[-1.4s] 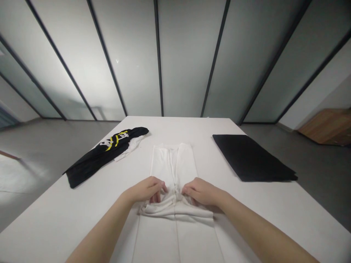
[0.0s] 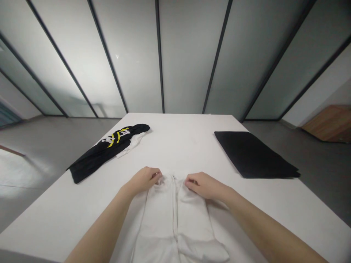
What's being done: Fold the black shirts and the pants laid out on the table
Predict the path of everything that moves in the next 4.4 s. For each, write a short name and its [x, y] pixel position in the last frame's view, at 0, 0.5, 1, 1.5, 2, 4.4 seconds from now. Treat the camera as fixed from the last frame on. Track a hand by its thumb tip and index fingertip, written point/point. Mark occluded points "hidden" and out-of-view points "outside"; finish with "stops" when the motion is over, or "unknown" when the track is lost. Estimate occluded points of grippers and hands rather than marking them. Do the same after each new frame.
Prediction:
white pants: [175, 223] [176, 220] [176, 220] [176, 219] [177, 212] [178, 169]
left hand: [161, 174]/[160, 180] [155, 175]/[153, 171] [157, 174]/[148, 181] [158, 176]/[153, 183] [157, 155]/[156, 158] [162, 174]/[163, 168]
right hand: [187, 183]/[189, 190] [196, 176]/[200, 173] [200, 183]/[200, 183] [198, 182]/[199, 183] [190, 158]/[190, 160] [200, 177]/[193, 173]

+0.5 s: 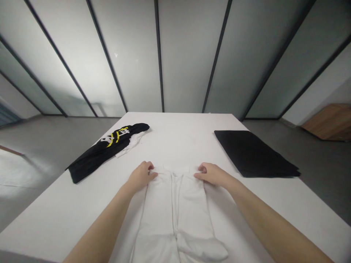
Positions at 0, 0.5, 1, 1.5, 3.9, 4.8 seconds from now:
white pants: [175, 219] [175, 220] [176, 219] [176, 212] [178, 168] [178, 170]
left hand: [155, 174]/[153, 171] [156, 173]/[148, 181] [158, 176]/[153, 183] [157, 155]/[156, 158] [161, 174]/[162, 167] [159, 166]/[156, 168]
right hand: [196, 176]/[200, 172] [200, 182]/[200, 182] [198, 181]/[198, 182] [190, 158]/[190, 159] [199, 177]/[193, 172] [201, 163]/[198, 161]

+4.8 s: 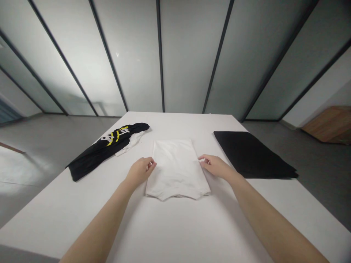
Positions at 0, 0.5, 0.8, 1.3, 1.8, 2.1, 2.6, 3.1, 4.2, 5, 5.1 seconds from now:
white pants: [177, 169] [173, 170] [174, 171] [175, 171] [174, 171] [175, 169] [174, 170] [176, 170] [178, 203] [178, 222] [178, 222]
left hand: [158, 166]/[154, 168] [167, 174]/[165, 164] [157, 162]/[157, 156] [159, 170]/[154, 159] [167, 170]/[165, 158] [175, 182]/[172, 165] [171, 178]/[172, 165] [172, 178]/[172, 165] [171, 181]/[173, 181] [173, 185]/[174, 185] [173, 184]/[177, 179]
right hand: [200, 163]/[196, 162] [179, 176]/[176, 167] [186, 168]/[188, 159] [196, 163]/[197, 156] [182, 171]/[178, 161] [176, 182]/[174, 166] [180, 176]/[175, 167] [180, 176]/[176, 166] [179, 187]/[182, 195] [179, 188]/[181, 196] [178, 187]/[179, 193]

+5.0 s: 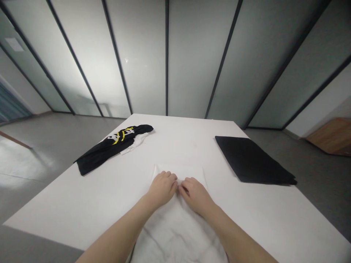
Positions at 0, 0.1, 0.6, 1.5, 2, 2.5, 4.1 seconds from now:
white pants: [179, 217] [178, 217] [178, 221] [178, 211] [179, 210] stops
left hand: [175, 182]/[175, 183] [175, 182]/[179, 178] [177, 181]/[177, 170] [162, 164]/[157, 157] [161, 164]/[155, 157] [158, 161]/[156, 158] [161, 155]/[158, 161]
right hand: [181, 186]/[182, 193] [180, 185]/[180, 191] [179, 186]/[178, 173] [190, 169]/[194, 160] [192, 167]/[198, 160] [197, 164]/[199, 161] [197, 163]/[201, 165]

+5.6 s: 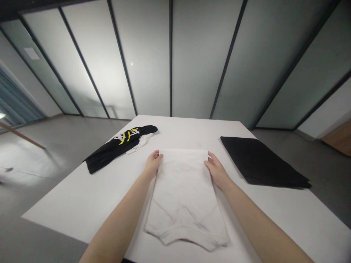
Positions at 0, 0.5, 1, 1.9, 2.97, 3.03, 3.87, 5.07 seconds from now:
white pants: [185, 197] [187, 196] [181, 175] [183, 163] [189, 178] [189, 178] [193, 187] [185, 176]
left hand: [165, 154]/[163, 152] [171, 167]/[172, 162] [164, 157]/[163, 154] [160, 156]/[155, 151] unknown
right hand: [202, 162]/[204, 152] [204, 174]/[199, 166] unknown

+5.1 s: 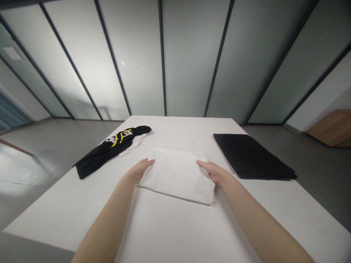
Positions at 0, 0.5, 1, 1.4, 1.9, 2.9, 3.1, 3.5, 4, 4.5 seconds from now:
white pants: [178, 175] [178, 172] [177, 169] [177, 171] [178, 162] [242, 154] [243, 154] stops

